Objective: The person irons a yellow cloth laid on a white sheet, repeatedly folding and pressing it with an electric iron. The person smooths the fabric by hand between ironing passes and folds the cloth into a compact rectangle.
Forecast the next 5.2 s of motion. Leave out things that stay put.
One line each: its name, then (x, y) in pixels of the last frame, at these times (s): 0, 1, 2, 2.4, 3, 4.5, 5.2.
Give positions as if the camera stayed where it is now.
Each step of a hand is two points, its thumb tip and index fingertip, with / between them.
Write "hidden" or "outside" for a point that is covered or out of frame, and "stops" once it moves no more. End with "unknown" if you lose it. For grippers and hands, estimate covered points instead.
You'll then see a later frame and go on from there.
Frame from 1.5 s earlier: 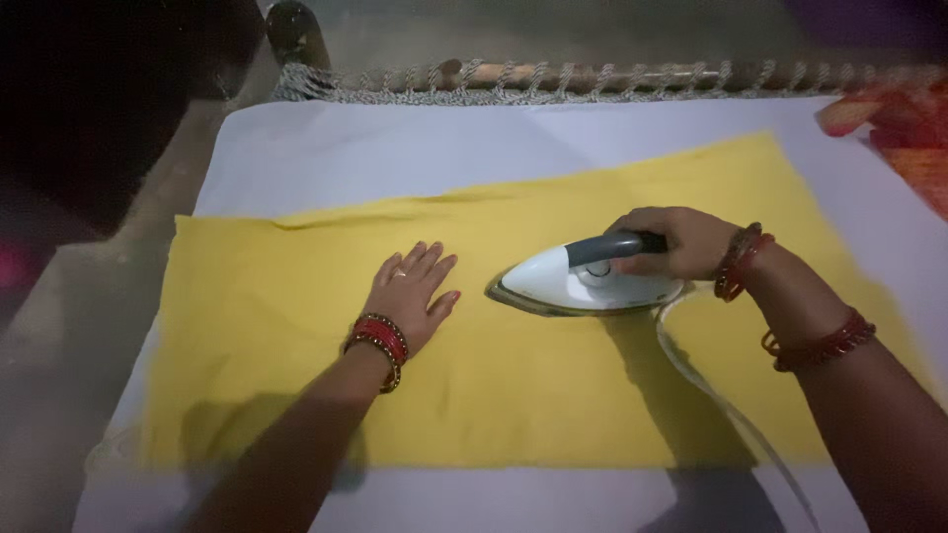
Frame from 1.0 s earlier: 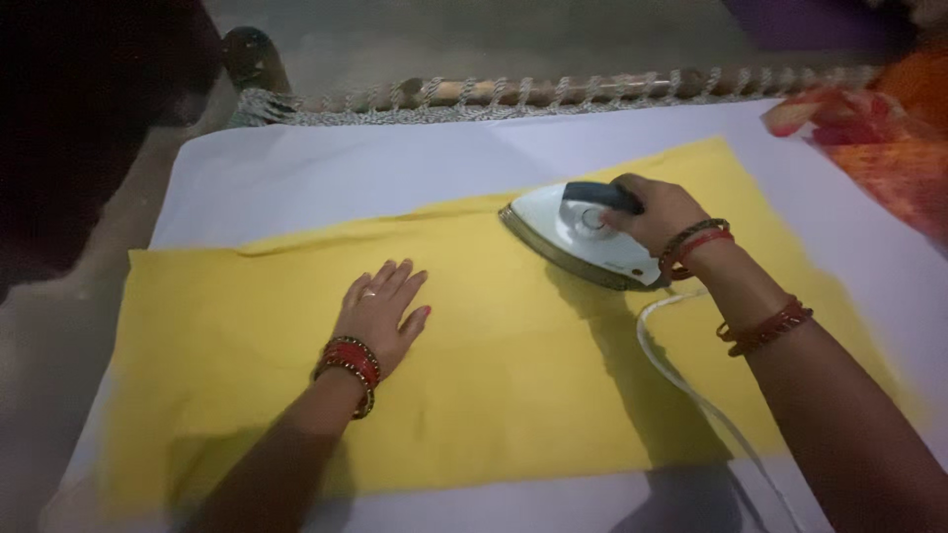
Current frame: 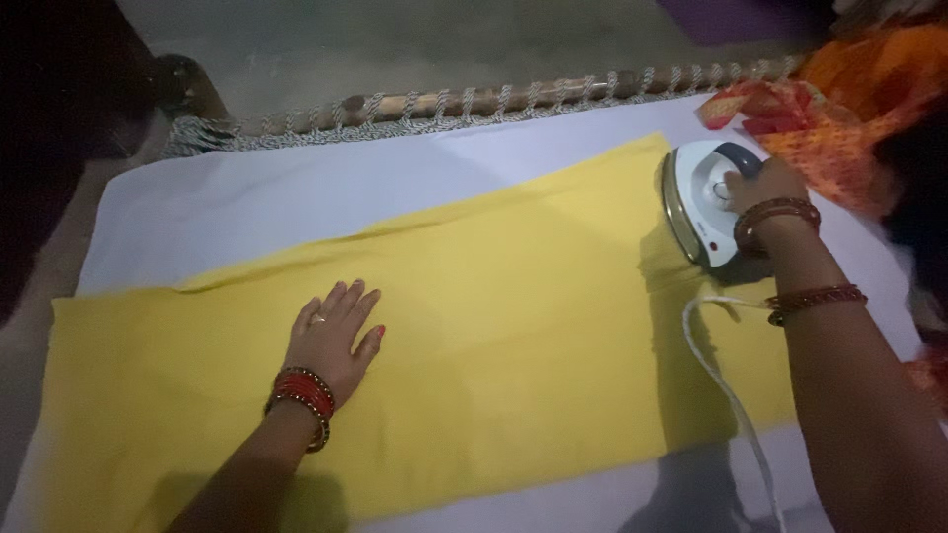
white electric iron with dark handle: (717, 203) (512, 235) (377, 275) (398, 264) (301, 339) (404, 262) (470, 290)
left hand: (379, 330)/(371, 294) (372, 330)/(366, 291) (284, 320)/(250, 283) (260, 333)/(224, 296) (133, 372)/(56, 336) (328, 349)/(316, 309) (331, 332)/(323, 297)
right hand: (725, 177)/(756, 177) (514, 209)/(540, 207) (382, 257)/(392, 232) (398, 243)/(409, 216) (298, 325)/(301, 288) (405, 246)/(412, 215) (483, 275)/(483, 241)

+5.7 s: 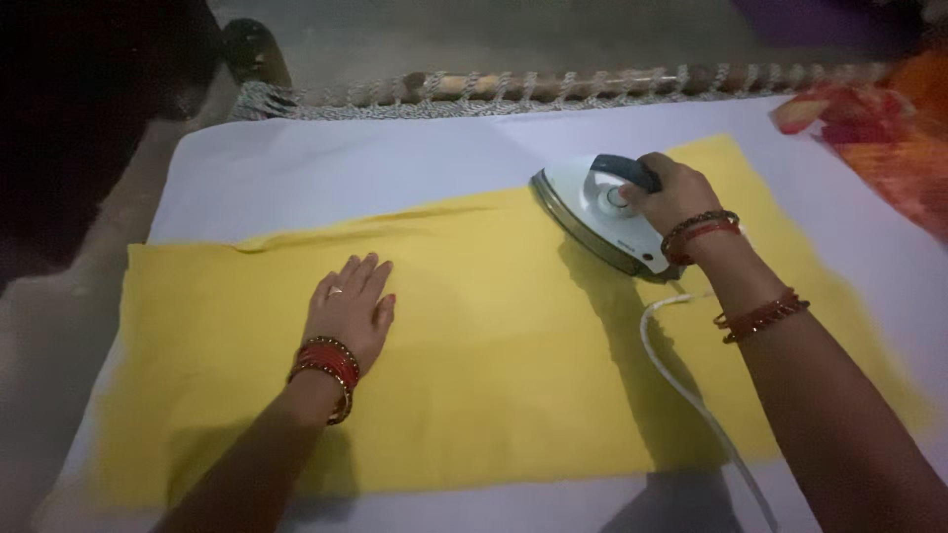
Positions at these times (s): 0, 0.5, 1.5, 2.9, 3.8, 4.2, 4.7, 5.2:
white electric iron with dark handle: (610, 212) (710, 198) (683, 222) (633, 236) (808, 208) (783, 200) (645, 329) (749, 292)
left hand: (389, 297)/(385, 264) (441, 294)/(430, 259) stops
right hand: (626, 191)/(641, 174) (733, 172)/(755, 166) (702, 202)/(718, 188) (652, 225)/(655, 194) (836, 186)/(860, 162) (802, 186)/(822, 166) (670, 332)/(675, 292) (779, 279)/(807, 288)

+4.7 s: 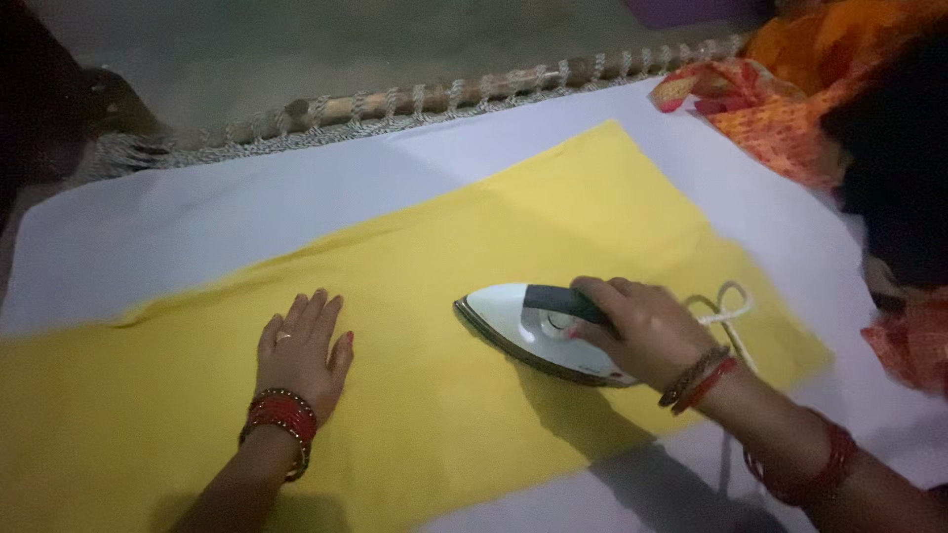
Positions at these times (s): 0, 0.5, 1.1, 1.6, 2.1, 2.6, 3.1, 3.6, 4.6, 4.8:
white electric iron with dark handle: (554, 332) (647, 273) (723, 224) (715, 295) (539, 369) (516, 406) (494, 464) (447, 414) (434, 354) (442, 339)
left hand: (347, 336)/(335, 295) (348, 334)/(337, 296) (344, 332)/(333, 297) (389, 367)/(382, 315) (366, 393)/(362, 344) (351, 396)/(345, 347) (346, 399)/(339, 349) (304, 403)/(295, 355) (289, 396)/(279, 354) (286, 393)/(275, 352)
right hand: (575, 331)/(576, 289) (669, 257)/(696, 259) (742, 204)/(782, 199) (748, 285)/(780, 276) (560, 367)/(569, 335) (534, 414)/(539, 388) (530, 471)/(507, 432) (457, 405)/(470, 375) (443, 341)/(454, 309) (451, 327)/(463, 306)

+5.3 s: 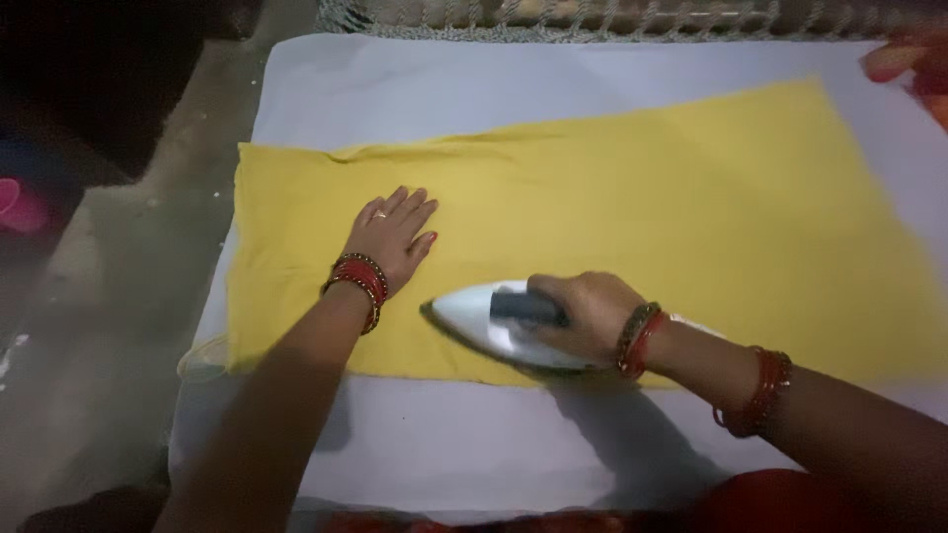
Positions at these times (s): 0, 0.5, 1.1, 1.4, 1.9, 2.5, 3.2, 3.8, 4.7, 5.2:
white electric iron with dark handle: (512, 324) (494, 348) (445, 331) (430, 360) (519, 232) (578, 195) (546, 167) (610, 159) (767, 150) (652, 248)
left hand: (431, 235)/(430, 204) (429, 240)/(425, 206) (381, 237)/(374, 202) (381, 236)/(372, 201) (376, 233)/(370, 202) (382, 226)/(373, 196) (420, 231)/(413, 199) (416, 232)/(408, 201) (455, 216)/(437, 186) (562, 246)/(553, 204)
right hand: (528, 329)/(537, 302) (510, 355)/(511, 315) (454, 332)/(463, 310) (445, 371)/(452, 343) (532, 222)/(546, 203) (594, 182)/(601, 158) (553, 148)/(562, 129) (619, 141)/(633, 109) (782, 133)/(804, 131) (676, 241)/(681, 213)

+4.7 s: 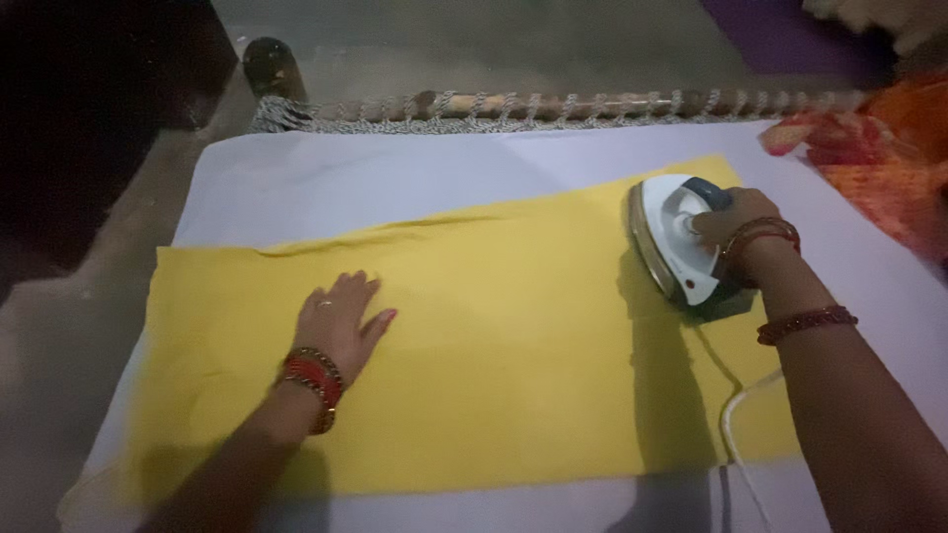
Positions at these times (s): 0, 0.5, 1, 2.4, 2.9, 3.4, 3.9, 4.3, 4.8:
white electric iron with dark handle: (684, 241) (581, 342) (740, 304) (746, 236) (750, 201) (774, 206) (755, 309) (760, 326) (862, 343)
left hand: (391, 314)/(376, 283) (496, 341)/(488, 298) (493, 338)/(487, 297) (497, 338)/(493, 296) (499, 336)/(494, 296) (494, 334)/(491, 297) stops
right hand: (693, 227)/(713, 224) (601, 335)/(605, 306) (756, 293)/(778, 278) (758, 225)/(781, 213) (760, 184)/(792, 170) (783, 189)/(817, 163) (780, 303)/(801, 286) (780, 315)/(803, 308) (885, 340)/(921, 334)

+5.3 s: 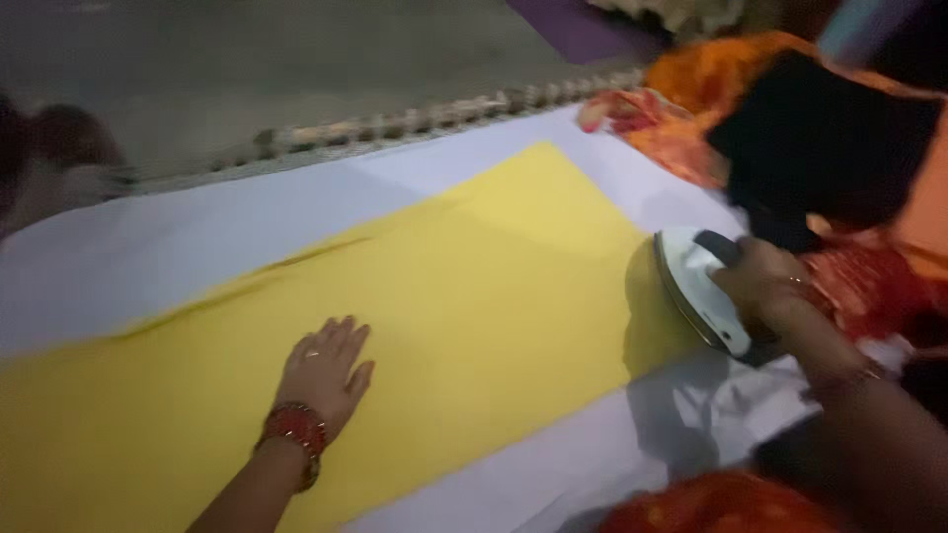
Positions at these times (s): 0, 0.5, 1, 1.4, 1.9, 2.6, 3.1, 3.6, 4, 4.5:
white electric iron with dark handle: (713, 289) (428, 367) (305, 323) (267, 306) (200, 314) (182, 350) (301, 296) (405, 300) (370, 284) (343, 283)
left hand: (368, 364)/(361, 325) (291, 392)/(282, 354) (199, 379)/(180, 343) (152, 372)/(121, 341) (44, 401)/outside (94, 395)/(66, 364) (98, 394)/(59, 361) (210, 364)/(192, 330) (270, 364)/(260, 327) (267, 358)/(256, 323)
right hand: (708, 272)/(732, 257) (437, 357)/(439, 329) (314, 306)/(310, 276) (270, 287)/(266, 262) (199, 300)/(199, 269) (181, 334)/(184, 300) (298, 281)/(307, 253) (411, 285)/(413, 257) (373, 273)/(379, 249) (344, 270)/(345, 243)

